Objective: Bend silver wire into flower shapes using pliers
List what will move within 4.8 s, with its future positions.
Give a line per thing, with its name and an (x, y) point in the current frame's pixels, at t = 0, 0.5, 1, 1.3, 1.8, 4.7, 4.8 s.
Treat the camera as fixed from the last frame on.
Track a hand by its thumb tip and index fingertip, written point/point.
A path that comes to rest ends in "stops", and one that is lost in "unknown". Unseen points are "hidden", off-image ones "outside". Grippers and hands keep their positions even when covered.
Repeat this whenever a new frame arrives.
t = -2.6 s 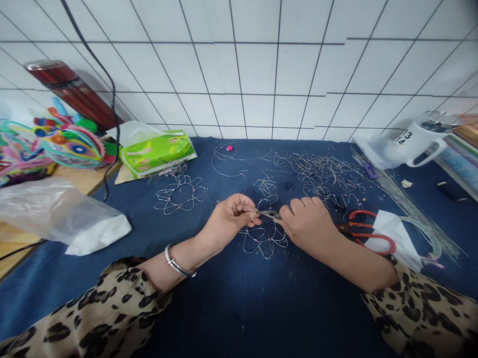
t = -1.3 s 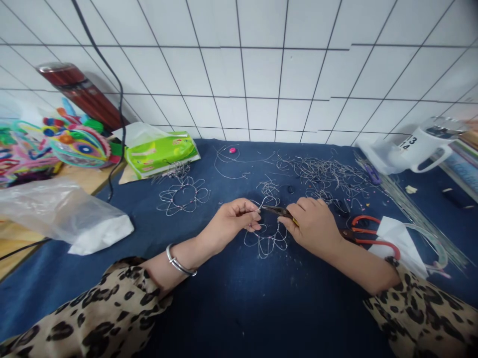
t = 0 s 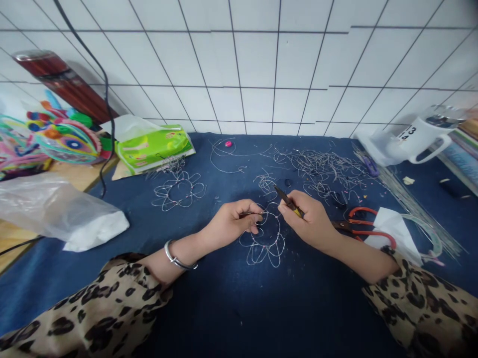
yellow-handled pliers: (290, 203) (289, 204) (285, 204) (282, 209) (278, 210) (267, 286) (263, 293)
silver wire flower: (265, 237) (265, 236) (262, 237) (257, 236) (256, 236) (251, 232) (251, 232)
left hand: (261, 218)/(262, 217) (263, 217)/(264, 216) (259, 212)/(259, 208) (254, 212)/(257, 209) (246, 212)/(251, 202) (220, 280)/(206, 289) (219, 281)/(206, 288)
right hand: (283, 207)/(285, 212) (282, 207)/(284, 213) (282, 209)/(283, 213) (278, 212)/(280, 215) (275, 214)/(276, 213) (277, 265)/(262, 270) (274, 273)/(261, 274)

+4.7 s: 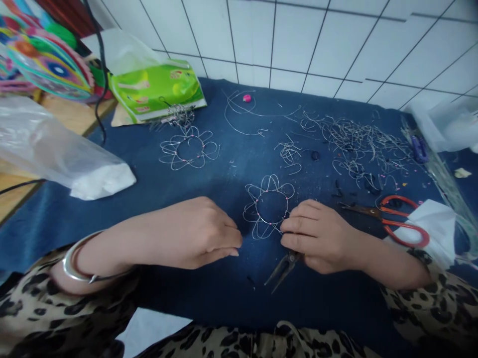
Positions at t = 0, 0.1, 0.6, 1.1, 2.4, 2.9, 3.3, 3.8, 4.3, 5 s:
yellow-handled pliers: (288, 265) (282, 270) (277, 270) (277, 271) (291, 265) (300, 232) (292, 230) (288, 234) (295, 228) (342, 176)
silver wire flower: (271, 206) (271, 206) (275, 205) (275, 208) (285, 218) (298, 221) stops
short silver wire piece: hidden hidden hidden hidden hidden hidden hidden hidden (291, 137) (295, 148)
left hand: (240, 253)/(225, 259) (239, 254)/(224, 257) (244, 231)/(260, 223) unknown
right hand: (300, 245)/(283, 247) (296, 253)/(281, 251) (292, 259)/(283, 256) (292, 262)/(284, 256) (302, 252)/(290, 247) (303, 231)/(294, 228) (300, 232)/(292, 228) (296, 234)/(290, 228) (301, 231)/(294, 228) (327, 186)/(320, 189)

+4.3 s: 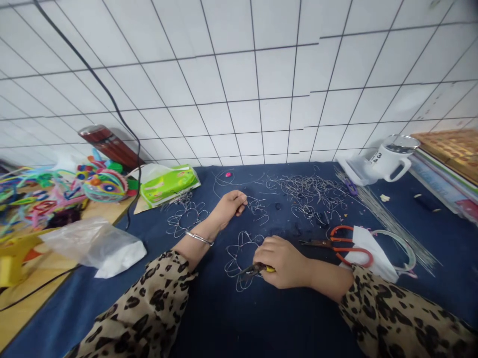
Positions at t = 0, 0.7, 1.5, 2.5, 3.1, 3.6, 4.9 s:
yellow-handled pliers: (258, 267) (279, 222) (277, 222) stops
short silver wire piece: (251, 200) (252, 208) (262, 229) (260, 226) (254, 224) hidden hidden
left hand: (247, 196)/(247, 203) (248, 208)/(251, 205) (259, 229)/(260, 227) (256, 227)/(256, 226) (251, 220)/(253, 223) (259, 253)/(258, 252) (254, 199)/(253, 199)
right hand: (263, 269)/(258, 268) (270, 231)/(268, 234) (268, 229)/(268, 231) stops

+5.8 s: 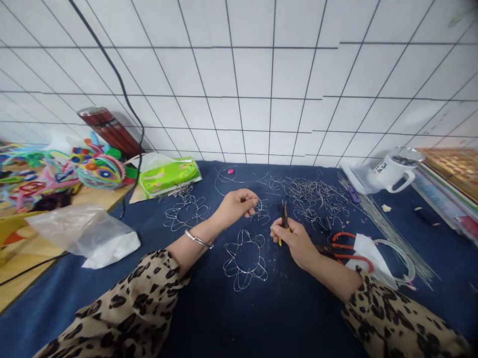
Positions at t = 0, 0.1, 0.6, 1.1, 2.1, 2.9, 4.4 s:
yellow-handled pliers: (284, 221) (285, 222) (274, 244) (275, 248) (274, 236) (269, 245) (260, 267)
short bent silver wire piece: (260, 204) (259, 211) (262, 247) (260, 249) (260, 247) (256, 250) (245, 240)
left hand: (257, 201)/(258, 202) (256, 210)/(256, 211) (255, 245)/(258, 248) (256, 247)/(258, 239) (257, 251)/(256, 243) (251, 245)/(252, 250) (235, 239)/(238, 241)
right hand: (275, 226)/(274, 229) (274, 228)/(273, 230) (263, 256)/(265, 258) (265, 255)/(265, 256) (265, 247)/(266, 253) (259, 257)/(259, 259) (255, 271)/(254, 291)

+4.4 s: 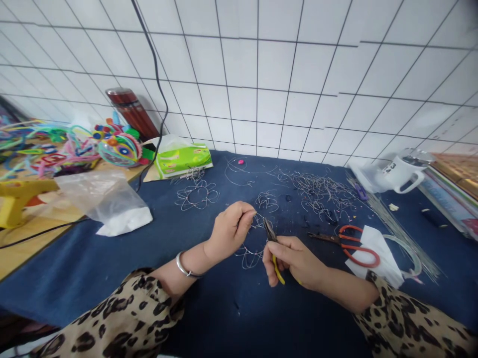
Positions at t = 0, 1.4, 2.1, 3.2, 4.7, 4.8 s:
short bent silver wire piece: (260, 216) (262, 216) (263, 219) (262, 219) (260, 227) (261, 228)
left hand: (251, 213)/(253, 216) (248, 219)/(258, 218) (251, 222)/(262, 219) (249, 220)/(260, 219) (245, 222)/(260, 225) (246, 223)/(259, 227)
right hand: (269, 244)/(266, 263) (271, 244)/(268, 263) (272, 242)/(270, 261) (269, 243)/(271, 260) (272, 245)/(284, 254) (273, 246)/(283, 251)

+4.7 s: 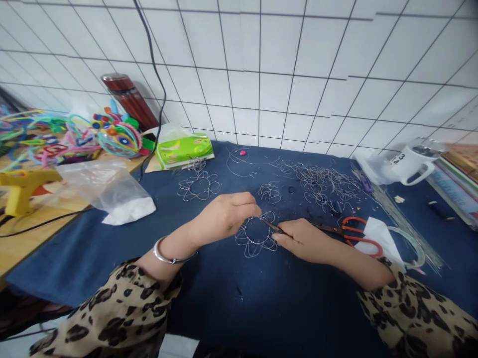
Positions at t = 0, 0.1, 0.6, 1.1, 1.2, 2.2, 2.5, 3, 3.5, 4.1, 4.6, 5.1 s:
yellow-handled pliers: (279, 231) (280, 231) (277, 226) (276, 225) (276, 225) (285, 217) (284, 218) (284, 220) (291, 213) (282, 223) (269, 244) (270, 240)
short bent silver wire piece: (263, 217) (263, 218) (264, 212) (265, 212) (265, 212) (265, 210) (272, 223) (273, 220) (276, 219) (262, 205) (264, 207) (264, 209)
left hand: (248, 212)/(263, 215) (249, 213)/(262, 217) (254, 210)/(264, 210) (256, 212)/(266, 209) (256, 212)/(266, 210) (257, 206)/(264, 209) (267, 223)/(273, 227) (268, 222)/(271, 223) (270, 221)/(272, 224) (252, 203)/(253, 206) stops
right hand: (275, 235)/(286, 244) (276, 236)/(286, 242) (273, 232)/(283, 243) (273, 231)/(279, 244) (273, 231)/(279, 244) (276, 225)/(277, 232) (274, 229)/(276, 234) (279, 231)/(279, 234) (283, 225)/(284, 230) (277, 226)/(274, 240) (263, 241)/(266, 263) (265, 240)/(267, 260)

